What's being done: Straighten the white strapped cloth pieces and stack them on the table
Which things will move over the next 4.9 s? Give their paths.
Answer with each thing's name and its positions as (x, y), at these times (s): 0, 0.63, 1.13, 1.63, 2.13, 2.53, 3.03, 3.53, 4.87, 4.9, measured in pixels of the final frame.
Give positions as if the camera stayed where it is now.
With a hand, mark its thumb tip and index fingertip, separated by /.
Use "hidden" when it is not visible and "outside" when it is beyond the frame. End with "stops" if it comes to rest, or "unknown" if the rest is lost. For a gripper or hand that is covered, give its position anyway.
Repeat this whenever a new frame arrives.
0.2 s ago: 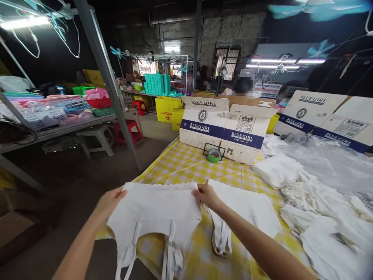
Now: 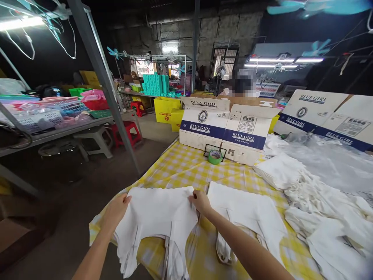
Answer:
white strapped cloth top: (157, 212) (155, 203) (155, 203) (155, 203) (155, 203) (155, 203) (155, 203) hidden hidden hidden
white strapped cloth top: (244, 212) (244, 212) (239, 200) (242, 201) (258, 176) (256, 157) (173, 203) (159, 214) (157, 203) (157, 203)
white strapped cloth top: hidden hidden hidden hidden (246, 210) (246, 210) (246, 210) (246, 210) (239, 201) (239, 202)
left hand: (132, 195)/(129, 203) (184, 183)/(183, 180) (212, 185)/(212, 183) (217, 183)/(214, 184) (225, 161)/(223, 162) (214, 140)/(213, 141) (121, 174)/(123, 164) (135, 191)/(136, 195) (213, 186)/(212, 181) (213, 186)/(213, 181)
right hand: (192, 196)/(194, 200) (260, 198)/(262, 192) (274, 203)/(271, 199) (274, 202)/(270, 200) (296, 177)/(296, 182) (296, 150)/(292, 157) (235, 179)/(231, 186) (191, 193)/(193, 198) (273, 203)/(269, 198) (274, 203)/(269, 198)

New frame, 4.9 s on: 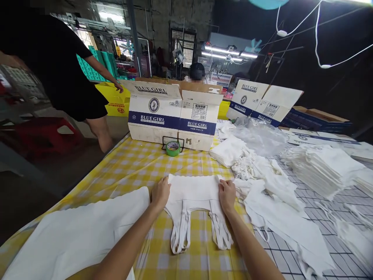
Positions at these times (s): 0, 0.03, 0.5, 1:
white strapped cloth top: (194, 192) (194, 192) (195, 192) (200, 182)
left hand: (169, 184)/(169, 179) (168, 184)/(169, 179) (172, 180)/(171, 179) (175, 166)/(175, 167)

